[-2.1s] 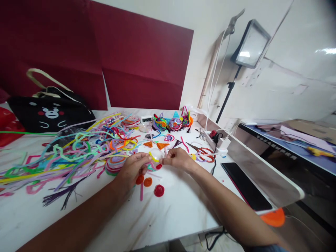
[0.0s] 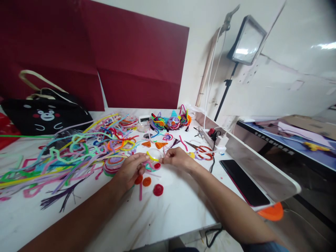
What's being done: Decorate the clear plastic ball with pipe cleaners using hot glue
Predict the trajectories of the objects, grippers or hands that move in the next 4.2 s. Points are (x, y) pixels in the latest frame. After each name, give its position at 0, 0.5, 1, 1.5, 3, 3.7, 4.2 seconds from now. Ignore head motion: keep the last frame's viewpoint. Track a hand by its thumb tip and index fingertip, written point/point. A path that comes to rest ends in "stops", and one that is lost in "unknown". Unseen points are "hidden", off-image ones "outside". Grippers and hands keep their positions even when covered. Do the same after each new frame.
right hand: (159, 163)/(167, 162) (159, 163)/(168, 162) (159, 164)/(168, 163) (160, 163)/(167, 162) (160, 160)/(165, 156) (159, 162)/(158, 152) (160, 162)/(158, 152)

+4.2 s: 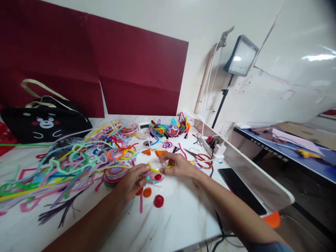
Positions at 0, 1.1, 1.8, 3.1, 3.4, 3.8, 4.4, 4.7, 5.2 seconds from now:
yellow pipe cleaner: (160, 171) (167, 168) stops
left hand: (151, 167)/(145, 171) (152, 166)/(148, 167) (153, 168)/(148, 167) (158, 168)/(151, 165) (158, 169)/(151, 165) (158, 170)/(151, 166) (158, 168)/(150, 164) (157, 166)/(151, 166) (159, 168)/(152, 167)
right hand: (161, 172)/(159, 162) (161, 172)/(159, 160) (160, 170)/(159, 158) (160, 169)/(162, 154) stops

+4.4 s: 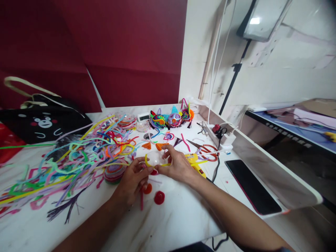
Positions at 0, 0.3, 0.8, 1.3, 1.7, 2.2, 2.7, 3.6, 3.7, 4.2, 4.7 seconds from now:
clear plastic ball: (154, 158) (154, 158) (154, 158) (151, 157) (145, 152) (141, 152) (140, 152) (142, 153) stops
yellow pipe cleaner: (165, 165) (165, 165) (165, 165) (163, 164) (166, 159) (166, 156) (165, 158) (172, 159) (172, 160) (180, 171) (183, 177)
yellow hot glue gun: (194, 161) (194, 161) (194, 161) (194, 161) (194, 161) (190, 162) (189, 161) (187, 153) (185, 155) (176, 160) (178, 159)
left hand: (155, 166)/(148, 161) (153, 165)/(148, 163) (156, 168)/(149, 164) (152, 166)/(146, 164) (145, 162)/(139, 160) (142, 161)/(135, 159) (142, 161)/(136, 159) (142, 163)/(140, 157) stops
right hand: (156, 169)/(161, 148) (157, 168)/(161, 149) (156, 169)/(160, 149) (158, 166)/(161, 149) (185, 148)/(184, 145) (200, 177)/(198, 172) (193, 171)/(197, 170) (187, 165)/(191, 162) (182, 167)/(187, 163) (176, 175)/(182, 168) (177, 177)/(182, 166)

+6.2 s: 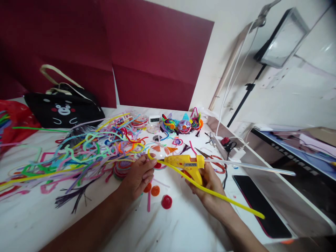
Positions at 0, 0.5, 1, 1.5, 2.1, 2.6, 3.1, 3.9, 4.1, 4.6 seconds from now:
yellow pipe cleaner: (195, 183) (195, 183) (195, 185) (195, 186) (195, 184) (190, 168) (180, 158) (174, 161) stops
yellow hot glue gun: (188, 164) (187, 164) (187, 164) (187, 164) (189, 164) (194, 162) (192, 167) (202, 177) stops
right hand: (185, 182)/(192, 169) (184, 181)/(193, 173) (187, 181)/(191, 172) (187, 179)/(191, 173) (189, 179)/(193, 172) (193, 175)/(196, 166) (195, 175)/(197, 168) (166, 162)/(166, 162) (163, 161)/(167, 163) (163, 162)/(166, 164)

